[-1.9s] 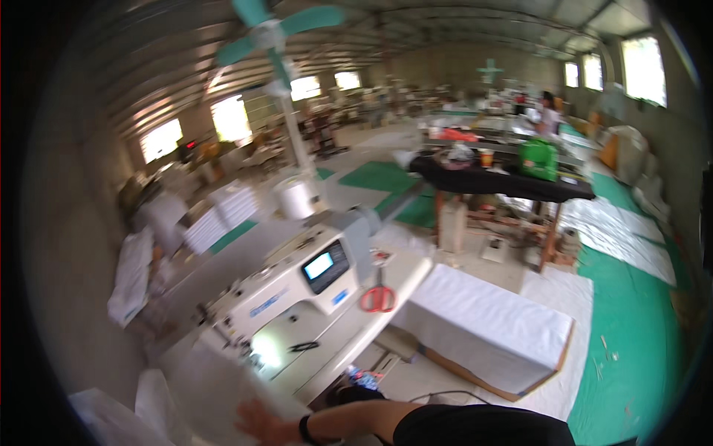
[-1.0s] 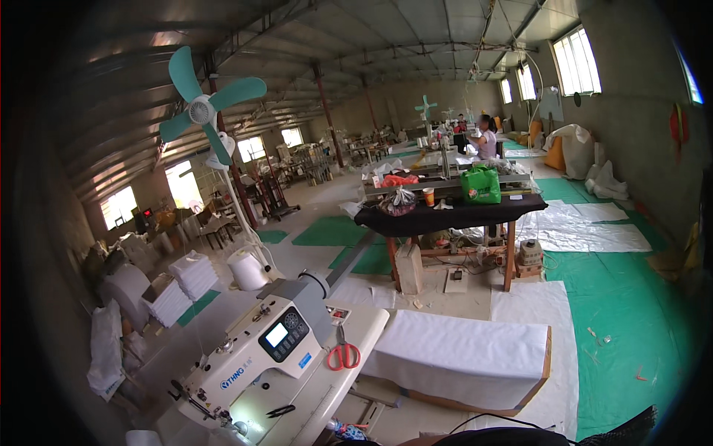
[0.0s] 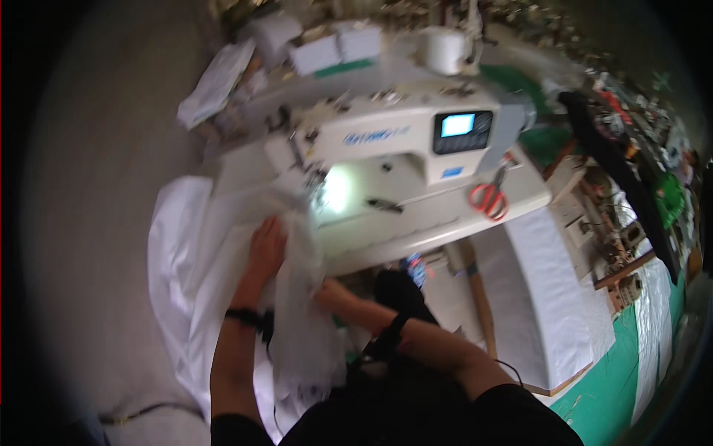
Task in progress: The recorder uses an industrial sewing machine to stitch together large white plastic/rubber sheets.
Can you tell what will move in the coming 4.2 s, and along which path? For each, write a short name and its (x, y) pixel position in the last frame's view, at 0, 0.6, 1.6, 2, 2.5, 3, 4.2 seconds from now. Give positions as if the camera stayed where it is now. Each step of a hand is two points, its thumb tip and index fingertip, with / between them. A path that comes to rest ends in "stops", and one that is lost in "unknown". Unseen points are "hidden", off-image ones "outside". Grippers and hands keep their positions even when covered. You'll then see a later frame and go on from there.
large white plastic sheet: (251, 290) (258, 284) (270, 290) (261, 297) (261, 295) (255, 309) (261, 294)
left hand: (289, 229)/(284, 211) (293, 205)/(289, 194) (307, 219)/(304, 214) (318, 215)/(309, 210) (317, 218)/(308, 212) (312, 208)/(305, 196) (332, 203)/(330, 205)
right hand: (318, 290)/(314, 290) (310, 313)/(299, 311) (326, 255)/(316, 236) (335, 258)/(336, 252) (339, 254)/(334, 238) (323, 223)/(330, 235) (356, 242)/(356, 238)

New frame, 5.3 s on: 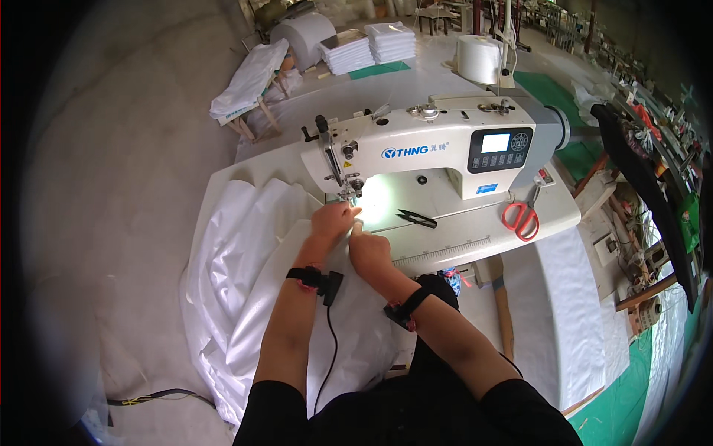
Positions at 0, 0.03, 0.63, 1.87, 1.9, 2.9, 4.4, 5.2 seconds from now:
left hand: (360, 213)/(350, 212) (358, 213)/(348, 211) (353, 216)/(345, 218) (353, 224)/(354, 212) (353, 224)/(353, 212) (309, 267)/(309, 256) (364, 228)/(359, 220) (365, 228)/(360, 215)
right hand: (360, 241)/(363, 229) (360, 242)/(363, 228) (359, 244)/(362, 228) (353, 241)/(355, 237) (354, 240)/(356, 237) (361, 312)/(360, 300) (365, 251)/(365, 244) (368, 179)/(366, 183)

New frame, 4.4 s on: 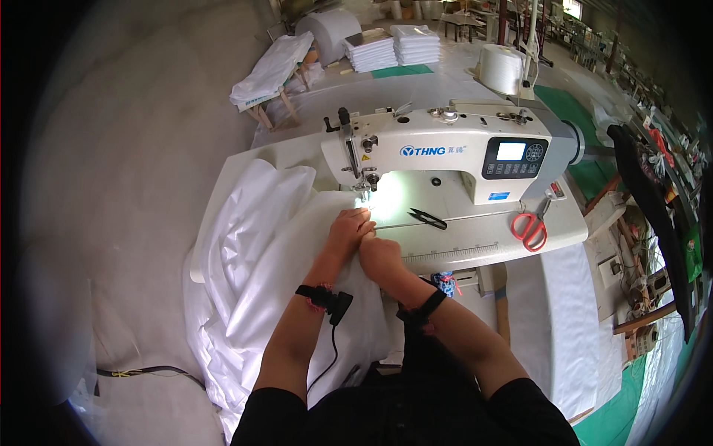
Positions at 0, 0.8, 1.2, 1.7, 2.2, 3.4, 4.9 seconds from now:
large white plastic sheet: (278, 279) (286, 278) (281, 277) (279, 276) (271, 297) (270, 278) (267, 265)
left hand: (372, 224)/(368, 216) (373, 225)/(369, 212) (370, 237)/(367, 223) (365, 217)/(364, 212) (266, 300)/(245, 283) (279, 364)/(257, 346) (243, 222)/(234, 208)
right hand: (371, 248)/(371, 241) (380, 177)/(378, 181) (378, 184)/(378, 184) (376, 214)/(372, 208) (394, 301)/(389, 292) (354, 327)/(343, 332) (324, 377)/(322, 378)

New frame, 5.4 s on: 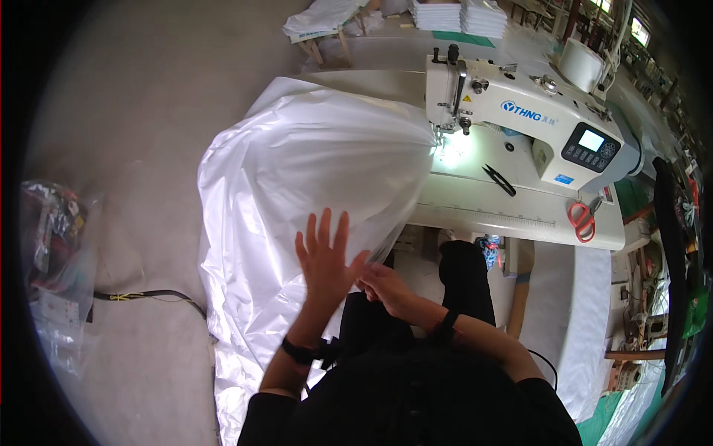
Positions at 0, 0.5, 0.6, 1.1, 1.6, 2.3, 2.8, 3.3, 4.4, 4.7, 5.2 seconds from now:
large white plastic sheet: (301, 212) (286, 228) (281, 231) (290, 221) (303, 217) (291, 221) (285, 225) (291, 216) (310, 230) (313, 235) (309, 226)
left hand: (356, 249)/(338, 214) (255, 276)/(252, 267) (247, 282)/(244, 276) (347, 287)/(342, 256) (318, 272)/(326, 264) (305, 266)/(308, 262) (312, 273)/(311, 273) (315, 279)/(320, 278) (393, 314)/(378, 313) (408, 320)/(391, 324) (412, 298)/(401, 301)
right hand: (358, 274)/(357, 271) (345, 308)/(352, 295) (332, 315)/(339, 298) (301, 342)/(291, 325) (367, 271)/(376, 267) (314, 303)/(314, 290) (340, 304)/(347, 304) (333, 288)/(340, 282) (373, 272)/(369, 258) (425, 227)/(427, 223) (423, 214)/(432, 191)

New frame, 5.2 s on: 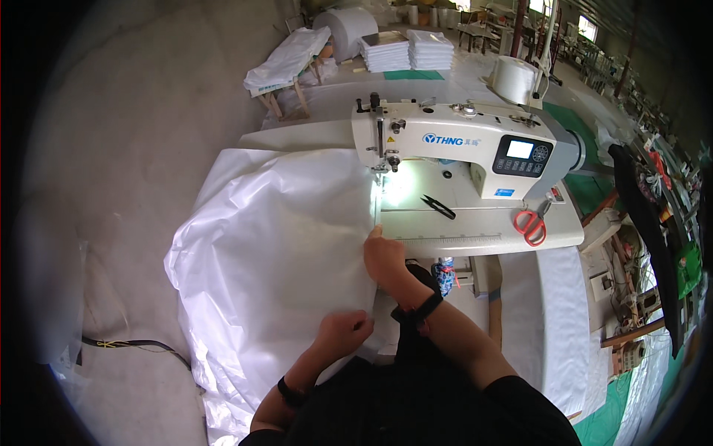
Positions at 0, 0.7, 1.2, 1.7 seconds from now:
large white plastic sheet: (273, 268) (286, 243) (288, 221) (285, 232)
left hand: (371, 323)/(361, 328) (379, 278)/(381, 283) (290, 251)/(280, 236) (288, 222)/(280, 207)
right hand: (375, 249)/(382, 226) (381, 254)/(389, 229) (380, 227)/(382, 207) (374, 214)/(385, 214)

